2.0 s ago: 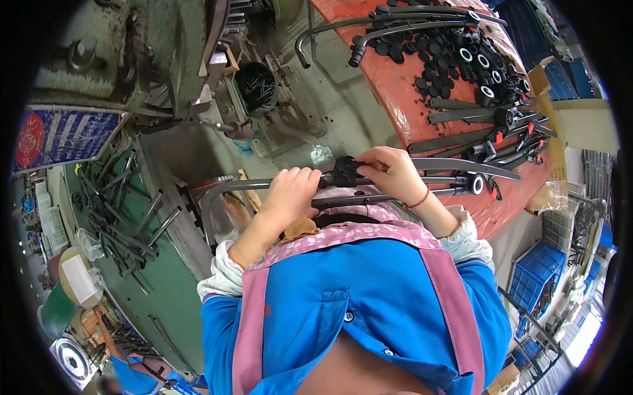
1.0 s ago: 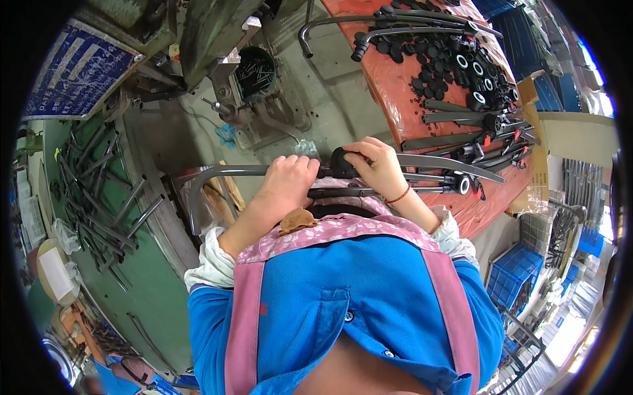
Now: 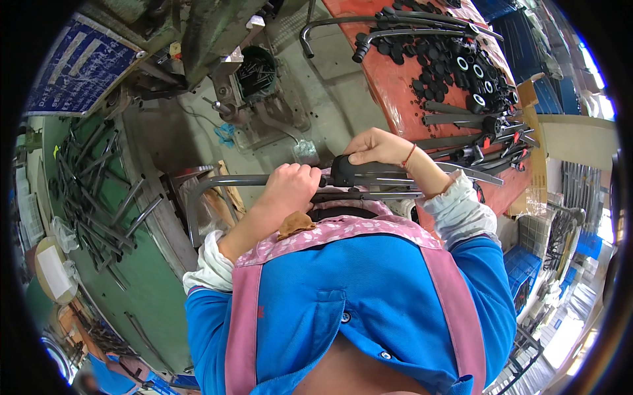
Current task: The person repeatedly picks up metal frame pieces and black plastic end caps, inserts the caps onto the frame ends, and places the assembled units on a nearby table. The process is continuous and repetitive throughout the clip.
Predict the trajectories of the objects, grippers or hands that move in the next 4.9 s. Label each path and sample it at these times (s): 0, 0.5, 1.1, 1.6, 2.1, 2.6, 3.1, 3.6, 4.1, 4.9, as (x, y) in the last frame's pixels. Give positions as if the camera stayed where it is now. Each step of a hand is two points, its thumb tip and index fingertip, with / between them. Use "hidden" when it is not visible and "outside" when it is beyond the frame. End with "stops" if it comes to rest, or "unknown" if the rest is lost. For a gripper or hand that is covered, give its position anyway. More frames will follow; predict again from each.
folding tube frame assembly with curved bar: (360, 179) (361, 168) (432, 73) (404, 26) (415, 27) stops
round black plastic cap: (342, 167) (341, 160) (401, 62) hidden hidden hidden hidden hidden hidden hidden
bent metal tube with black end fitting: hidden hidden hidden (212, 359) (212, 359) (212, 359) (170, 342) (123, 310) stops
bent metal tube with round black hub: hidden hidden hidden hidden hidden hidden hidden hidden (122, 224) (138, 285)
left hand: (306, 204)/(309, 180) (305, 196)/(310, 170) (324, 127)/(329, 92) (285, 225)/(272, 216) (271, 215)/(261, 207) (219, 348)/(219, 357) (190, 326)/(190, 332) (145, 266)/(142, 267) (105, 234)/(106, 235) (133, 272)/(140, 271)
right hand: (350, 163)/(343, 158) (374, 196)/(366, 146) (455, 94)/(444, 53) (439, 44)/(416, 15) (312, 37)/(306, 34) (233, 28)/(236, 24) (234, 21)/(242, 16) (259, 59)/(260, 58) (239, 82)/(249, 84) (240, 109)/(254, 102)

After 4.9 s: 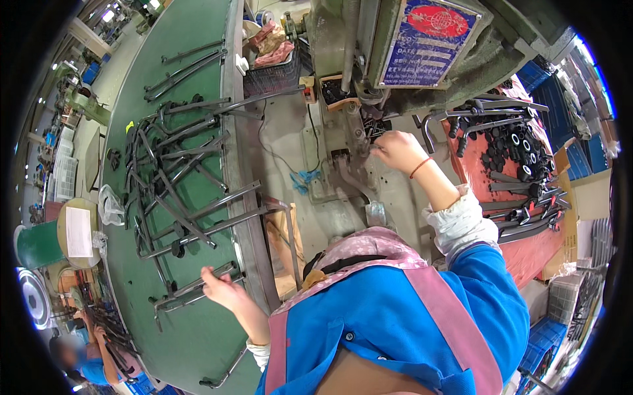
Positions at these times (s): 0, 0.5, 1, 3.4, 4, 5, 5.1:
bent metal tube with round black hub: (203, 282) (267, 246) (318, 231) (282, 177) (274, 175) (265, 173) (265, 171)
black hinge joint with white ring: hidden hidden hidden (392, 139) (378, 145) (384, 138) (384, 137)
left hand: (202, 268)/(211, 269) (313, 259)/(305, 253) (322, 240)/(324, 220) (304, 175)/(300, 162) (301, 168)/(296, 164) (279, 171)/(277, 162) (279, 171)/(277, 162)
right hand: (372, 151)/(381, 149) (331, 240)/(323, 232) (468, 166)/(471, 168) (392, 131)/(390, 121) (382, 125)/(377, 115) (388, 116)/(386, 112) (387, 116)/(385, 111)

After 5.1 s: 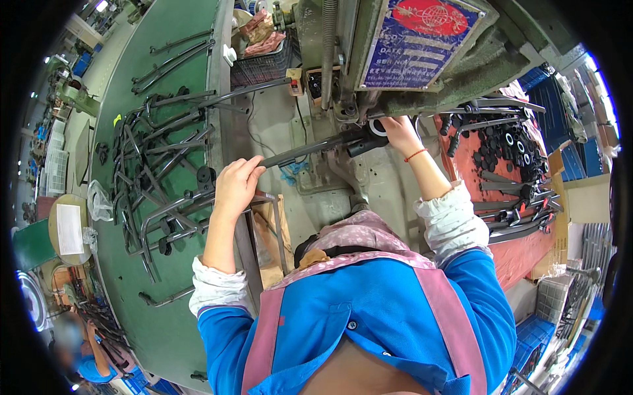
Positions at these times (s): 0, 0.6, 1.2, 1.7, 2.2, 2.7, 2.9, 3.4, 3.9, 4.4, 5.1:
bent metal tube with black end fitting: (173, 297) (173, 297) (173, 297) (173, 297) (173, 297) (173, 297) (173, 297) (181, 297) (209, 299) (238, 278) (244, 281)
bent metal tube with round black hub: (247, 168) (250, 226) (265, 250) (267, 242) (264, 253) (258, 259) (251, 258) (241, 242) (229, 243) (230, 242) (234, 248)
black hinge joint with white ring: (371, 133) (379, 173) (375, 172) (380, 172) (385, 197) (385, 207) (381, 211) (364, 224) (343, 212) (336, 213) (342, 226)
left hand: (261, 168)/(260, 159) (279, 222)/(266, 213) (298, 238)/(284, 235) (297, 233)/(283, 228) (299, 246)/(284, 241) (294, 254)/(280, 247) (285, 255)/(272, 247) (212, 284)/(205, 276) (235, 281)/(228, 269) (278, 261)/(272, 251) (299, 264)/(295, 252)
right hand: (375, 111)/(373, 106) (372, 95)/(371, 94) (334, 79)/(335, 78) (369, 128)/(367, 125) (360, 125)/(362, 125) (365, 124)/(363, 120) (377, 204)/(364, 191) (359, 225)/(350, 212) (337, 205)/(334, 201) (331, 202)/(328, 200) (336, 225)/(331, 218)

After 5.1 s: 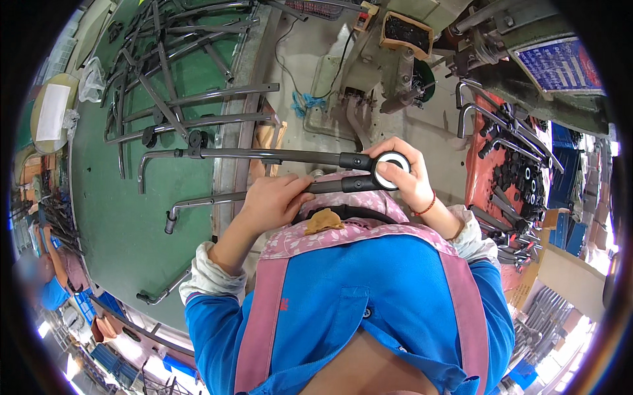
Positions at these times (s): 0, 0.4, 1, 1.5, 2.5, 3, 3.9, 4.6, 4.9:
bent metal tube with black end fitting: (255, 196) (265, 199) (314, 177) (316, 95) (308, 82) (296, 91) (301, 101) (311, 187) (322, 186)
bent metal tube with round black hub: (242, 153) (249, 156) (273, 140) (290, 68) (288, 64) (277, 69) (270, 77) (286, 167) (297, 166)
black hinge joint with white ring: (382, 171) (393, 179) (453, 161) (441, 96) (421, 91) (422, 91) (436, 89) (434, 155) (442, 153)
left hand: (310, 197)/(309, 182) (294, 197)/(293, 169) (281, 167)/(291, 138) (320, 113)/(315, 92) (322, 102)/(316, 84) (271, 95)/(283, 61) (269, 107)/(280, 67) (299, 188)/(308, 157) (310, 186)/(317, 157)
right hand: (377, 167)/(372, 158) (396, 179)/(387, 165) (467, 159)/(445, 140) (451, 86)/(450, 74) (445, 64)/(449, 54) (447, 59)/(449, 50) (461, 76)/(457, 68) (402, 42)/(404, 40) (402, 37)/(406, 37)

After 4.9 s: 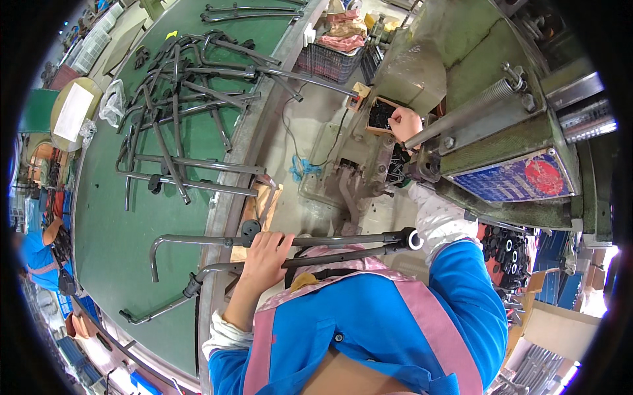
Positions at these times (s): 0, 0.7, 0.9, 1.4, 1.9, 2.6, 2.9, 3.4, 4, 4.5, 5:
bent metal tube with black end fitting: (291, 263) (293, 263) (293, 263) (293, 262) (292, 260) (292, 263) (292, 265) (294, 269) (293, 265) (288, 259) (311, 255)
bent metal tube with round black hub: (274, 241) (276, 240) (276, 242) (278, 240) (277, 239) (277, 241) (278, 244) (278, 247) (279, 244) (277, 236) (303, 227)
black hinge joint with white ring: (407, 240) (409, 247) (408, 245) (408, 244) (408, 241) (408, 249) (408, 246) (408, 250) (410, 240) (410, 251) (423, 262)
left hand: (284, 259)/(291, 236) (290, 259)/(297, 237) (292, 261)/(294, 238) (292, 260)/(296, 236) (290, 258)/(296, 234) (291, 260)/(298, 237) (286, 262)/(295, 239) (295, 268)/(297, 242) (286, 263)/(293, 239) (283, 255)/(296, 232) (308, 254)/(314, 227)
right hand: (390, 119)/(395, 119) (396, 117)/(400, 118) (396, 115)/(402, 116) (392, 121)/(394, 117) (396, 117)/(396, 114) (398, 123)/(403, 122) (410, 136)/(413, 134) (400, 120)/(400, 117) (418, 161)/(413, 154) (394, 183)/(394, 177) (339, 262)/(342, 242)

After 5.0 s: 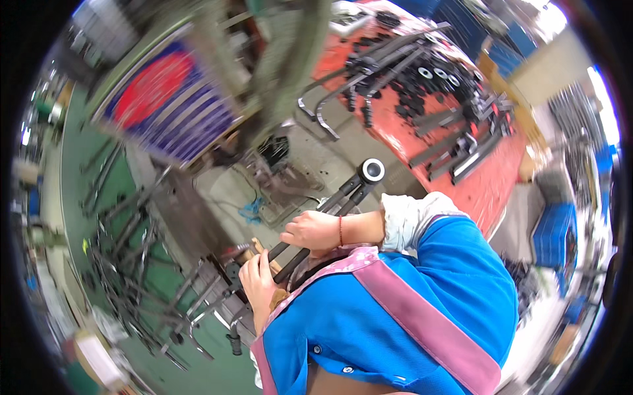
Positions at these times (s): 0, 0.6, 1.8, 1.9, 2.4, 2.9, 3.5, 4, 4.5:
bent metal tube with black end fitting: (287, 270) (352, 239) (382, 234) (384, 227) (374, 235) (365, 238) (368, 239) stops
bent metal tube with round black hub: (259, 261) (330, 227) (354, 226) (355, 220) stops
black hinge joint with white ring: (367, 176) (448, 179) (460, 195) (454, 193) (457, 181) (459, 165) (463, 168) stops
curved flat dark metal bar: hidden (492, 151) (495, 132) (491, 124) (439, 164) (427, 169) (430, 170) (433, 172) (429, 175)
left hand: (285, 271)/(264, 252) (307, 243)/(309, 233) (343, 242)/(334, 227) (342, 238)/(336, 223) (353, 243)/(355, 221) (353, 249)/(348, 221) (354, 248)/(350, 213) (364, 210)/(352, 197) (361, 209)/(350, 198)
right hand: (311, 250)/(294, 238) (407, 216)/(402, 201) (480, 143)/(481, 127) (470, 134)/(469, 119) (397, 185)/(382, 174) (391, 193)/(376, 182) (389, 198)/(374, 188) (392, 200)/(378, 189) (419, 201)/(397, 178)

